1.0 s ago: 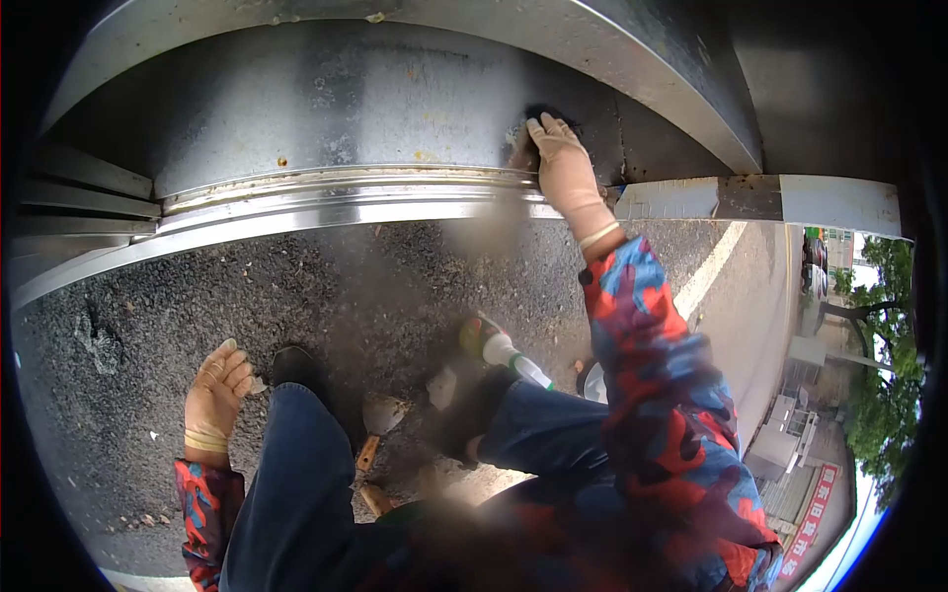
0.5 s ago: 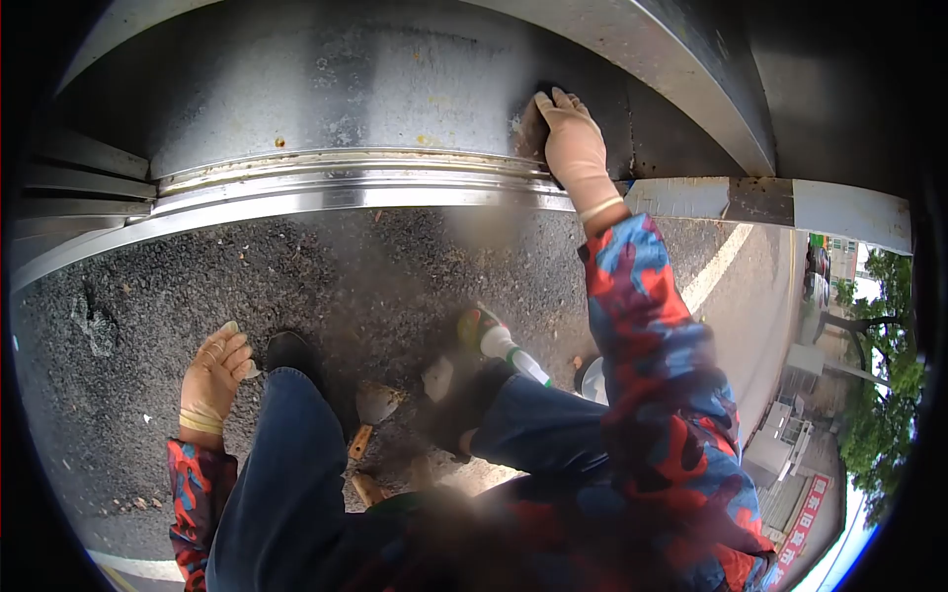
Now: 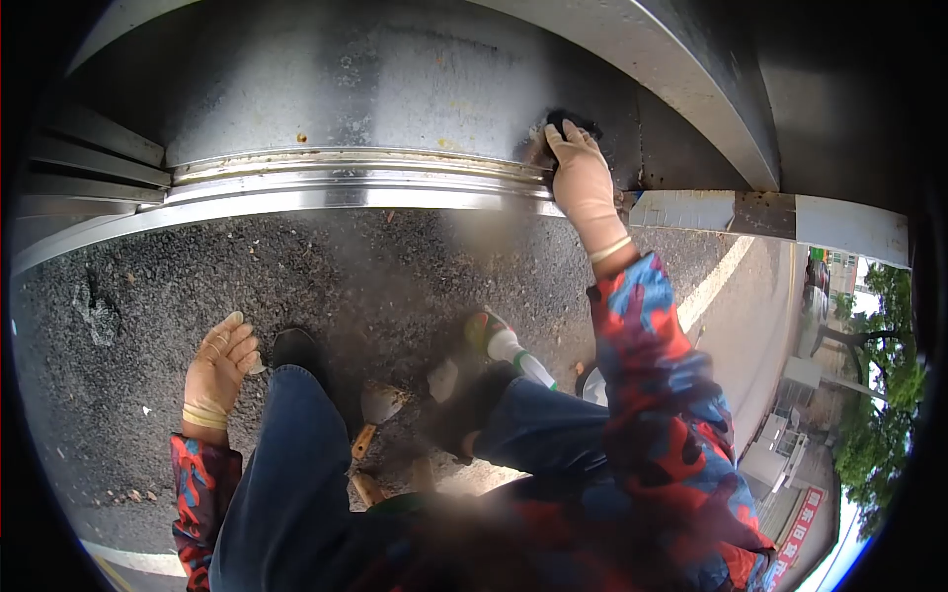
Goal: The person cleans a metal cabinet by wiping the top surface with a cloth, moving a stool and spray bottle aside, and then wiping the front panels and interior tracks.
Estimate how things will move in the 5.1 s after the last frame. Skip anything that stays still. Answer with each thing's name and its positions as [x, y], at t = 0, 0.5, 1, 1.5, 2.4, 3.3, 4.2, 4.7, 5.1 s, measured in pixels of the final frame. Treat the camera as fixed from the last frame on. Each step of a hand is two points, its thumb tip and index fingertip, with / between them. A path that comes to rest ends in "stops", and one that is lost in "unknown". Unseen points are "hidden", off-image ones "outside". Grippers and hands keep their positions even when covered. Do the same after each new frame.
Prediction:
black cleaning cloth: [567, 127] [568, 111] [590, 170] [605, 222] [471, 143] [320, 126] [276, 149] [176, 178] [288, 165]
left hand: [221, 330]/[237, 318] [221, 335]/[237, 322] [214, 338]/[227, 325] [217, 339]/[232, 324] [223, 330]/[239, 315] [220, 332]/[236, 318] [215, 335]/[229, 320] [205, 341]/[220, 326] [203, 345]/[217, 330]
right hand: [568, 151]/[553, 120] [574, 131]/[557, 101] [630, 114]/[631, 101] [615, 193]/[612, 190] [491, 187]/[467, 158] [384, 152]/[356, 119] [335, 169]/[307, 135] [215, 183]/[186, 170] [329, 175]/[307, 157]

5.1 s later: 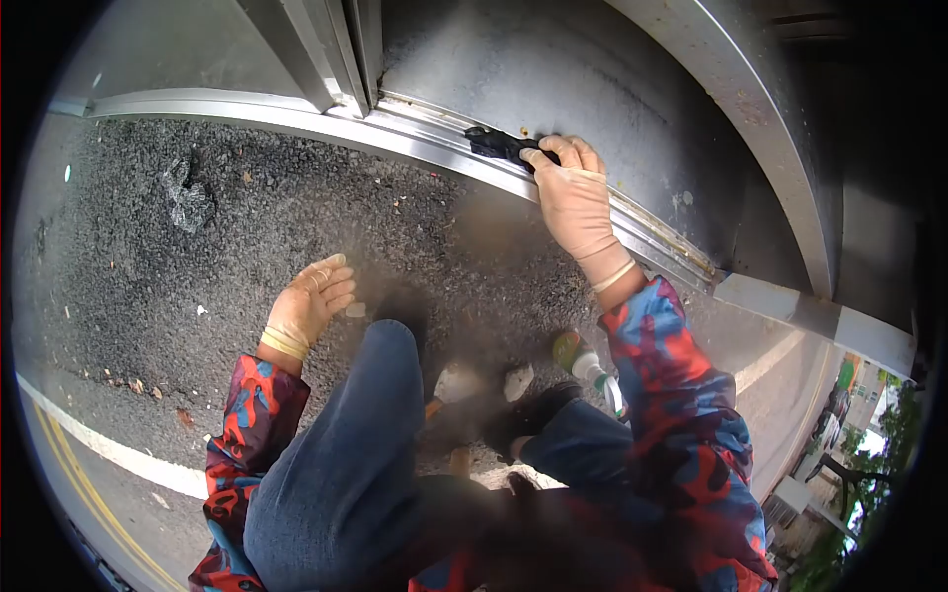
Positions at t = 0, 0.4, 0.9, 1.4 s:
black cleaning cloth: [507, 147] [440, 125] [660, 233] [575, 181]
left hand: [325, 270]/[341, 261] [329, 265]/[346, 255] [342, 272]/[358, 265] [356, 269]/[372, 262]
right hand: [539, 172]/[527, 148] [480, 160]/[472, 131] [656, 248]/[666, 233] [601, 213]/[598, 189]

